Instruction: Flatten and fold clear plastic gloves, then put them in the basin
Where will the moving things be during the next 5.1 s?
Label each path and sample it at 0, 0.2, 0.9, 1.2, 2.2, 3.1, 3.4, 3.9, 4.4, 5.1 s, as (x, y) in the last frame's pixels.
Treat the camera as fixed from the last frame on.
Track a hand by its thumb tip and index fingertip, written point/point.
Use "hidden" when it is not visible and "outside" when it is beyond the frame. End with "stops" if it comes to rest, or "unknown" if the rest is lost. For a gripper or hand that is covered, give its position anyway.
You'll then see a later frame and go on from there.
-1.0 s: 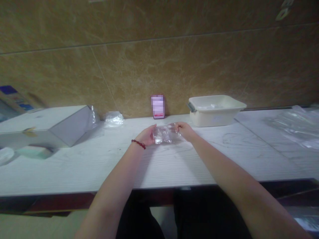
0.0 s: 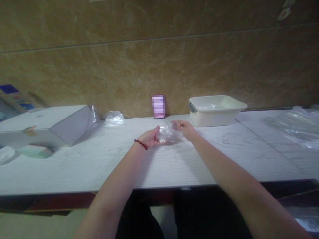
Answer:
left hand: (160, 127)/(165, 130) (159, 125)/(164, 127) (158, 124)/(160, 122) (158, 127)/(161, 123) (156, 132)/(160, 127) (159, 130)/(163, 129) (156, 129)/(160, 124) (158, 128)/(159, 126) (157, 125)/(159, 122) (163, 138)/(164, 133)
right hand: (178, 129)/(180, 130) (175, 127)/(177, 123) (172, 131)/(174, 118) (172, 131)/(174, 120) (173, 127)/(172, 119) (173, 125)/(175, 128) (174, 123)/(177, 128) (173, 124)/(175, 128) (174, 124)/(174, 126) (173, 130)/(176, 132)

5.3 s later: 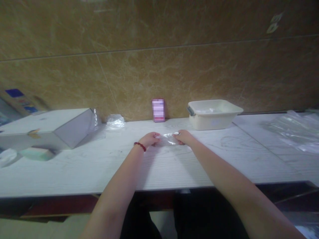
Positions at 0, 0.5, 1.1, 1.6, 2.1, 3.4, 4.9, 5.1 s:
clear plastic glove: (168, 139) (170, 139) (167, 141) (166, 141) (163, 141) stops
left hand: (161, 141)/(161, 136) (169, 140)/(171, 135) (171, 145)/(172, 136) (166, 142)/(166, 135) unknown
right hand: (172, 135)/(176, 136) (172, 138)/(175, 138) (163, 136)/(163, 129) (166, 140)/(166, 134) (166, 143)/(169, 134) (176, 135)/(176, 131) (167, 138)/(166, 137) (167, 138)/(166, 137)

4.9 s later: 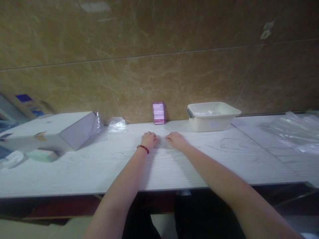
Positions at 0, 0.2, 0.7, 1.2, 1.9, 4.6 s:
clear plastic glove: (162, 141) (162, 142) (162, 142) (165, 137) (178, 124) hidden
left hand: (157, 138)/(156, 137) (157, 139)/(156, 139) (161, 136)/(160, 133) (164, 133)/(164, 132) (173, 140)/(174, 138) (157, 131)/(159, 130)
right hand: (167, 139)/(166, 139) (167, 140)/(166, 139) (168, 139)/(166, 135) (168, 129)/(167, 133) (179, 122)/(179, 121) unknown

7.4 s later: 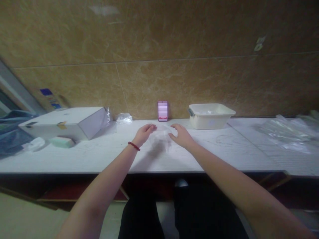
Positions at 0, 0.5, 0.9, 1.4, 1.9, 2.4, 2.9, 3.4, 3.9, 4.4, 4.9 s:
clear plastic glove: (161, 138) (166, 143) (162, 148) (162, 151) (161, 152) (162, 154) (167, 142) (163, 126) (162, 112) (161, 119) (166, 134)
left hand: (154, 127)/(156, 126) (158, 135)/(157, 135) (152, 147)/(153, 146) (148, 152)/(152, 149) (148, 151)/(151, 149) (150, 153)/(152, 150) (154, 129)/(153, 129) (150, 123)/(149, 121) (147, 117)/(147, 116) (149, 116)/(149, 117) (155, 138)/(156, 139)
right hand: (170, 134)/(171, 127) (166, 130)/(166, 131) (172, 143)/(171, 143) (173, 147)/(172, 148) (173, 148)/(172, 146) (169, 150)/(167, 147) (164, 124)/(162, 126) (168, 112)/(166, 115) (170, 101)/(168, 103) (171, 114)/(168, 113) (172, 140)/(166, 140)

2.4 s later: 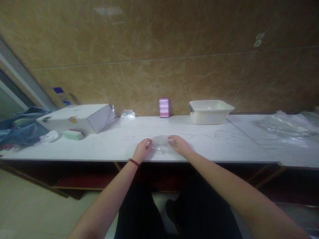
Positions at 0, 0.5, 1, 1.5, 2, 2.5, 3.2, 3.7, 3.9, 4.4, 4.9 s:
clear plastic glove: (162, 145) (167, 134) (163, 121) (162, 107) (161, 114) (166, 128) (166, 132) (164, 131) (165, 132) (165, 135) (164, 135)
left hand: (151, 144)/(153, 142) (155, 123)/(153, 122) (151, 118)/(151, 116) (148, 112)/(148, 111) (150, 111)/(150, 112) (156, 132)/(157, 132) (155, 143)/(156, 141) (173, 146)/(173, 138) (178, 155)/(176, 143) (177, 167)/(179, 146) (175, 167)/(179, 146)
right hand: (169, 142)/(167, 139) (164, 118)/(163, 120) (168, 108)/(166, 110) (170, 97)/(168, 99) (171, 109)/(167, 108) (171, 133)/(166, 133) (176, 145)/(170, 141) (170, 126)/(166, 127) (167, 136)/(162, 135) (165, 135)/(162, 130) (165, 131)/(163, 126)

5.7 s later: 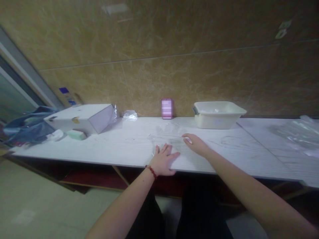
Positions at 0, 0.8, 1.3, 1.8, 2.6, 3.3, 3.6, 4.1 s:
left hand: (174, 173)/(179, 153) (174, 173)/(177, 151) (174, 174)/(177, 151) (178, 173)/(177, 150) (150, 132)/(148, 135) (149, 127)/(149, 126) (162, 128)/(163, 128) (162, 137)/(165, 131)
right hand: (184, 140)/(181, 137) (184, 172)/(177, 154) (184, 172)/(177, 155) (183, 171)/(178, 155) (182, 173)/(179, 155) (177, 147)/(174, 142) (169, 140)/(169, 136) (163, 149)/(160, 142)

